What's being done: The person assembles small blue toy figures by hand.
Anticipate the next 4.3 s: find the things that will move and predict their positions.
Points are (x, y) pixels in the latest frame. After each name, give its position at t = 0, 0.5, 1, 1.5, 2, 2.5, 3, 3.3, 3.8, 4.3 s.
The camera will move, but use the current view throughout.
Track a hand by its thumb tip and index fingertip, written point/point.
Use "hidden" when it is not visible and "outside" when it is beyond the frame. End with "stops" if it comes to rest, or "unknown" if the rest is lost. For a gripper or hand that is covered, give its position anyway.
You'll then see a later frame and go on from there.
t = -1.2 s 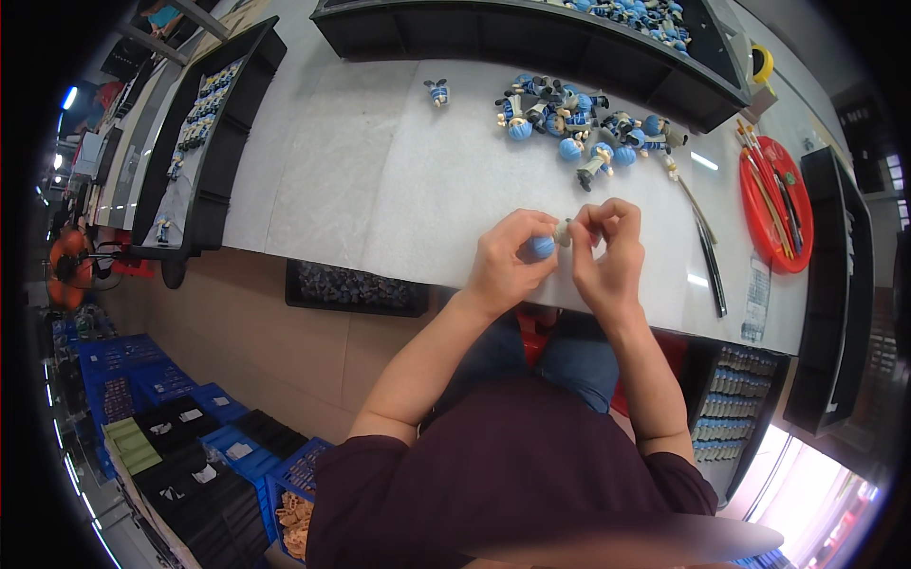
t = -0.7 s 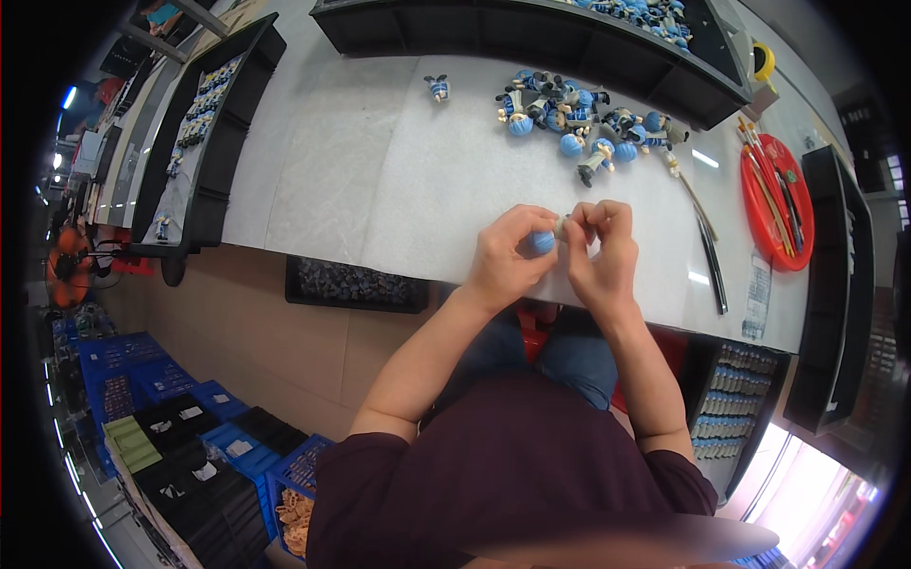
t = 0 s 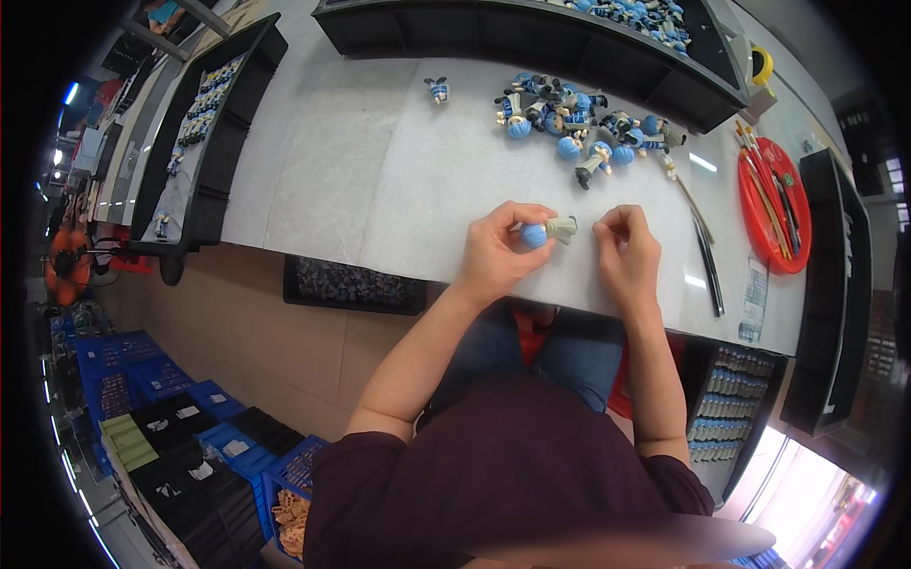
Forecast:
toy figure with blue hat and grey coat: (549, 232) (550, 232) (558, 239) (541, 231) (695, 285) (741, 459) (731, 451) (730, 452) hidden hidden
left hand: (551, 244)/(545, 221) (549, 250)/(546, 215) (553, 264)/(556, 218) (534, 238)/(541, 206) (516, 231)/(506, 212) (488, 199)/(491, 190) (482, 195)/(487, 191) (485, 199)/(486, 197) (543, 229)/(541, 219) (447, 106)/(412, 86)
right hand: (605, 228)/(614, 220) (572, 263)/(586, 237) (570, 254)/(588, 226) (564, 254)/(586, 231) (681, 296)/(714, 294) (737, 459)/(744, 464) (729, 453)/(736, 454) (728, 452)/(737, 453) (751, 440)/(757, 444) (762, 368)/(775, 362)

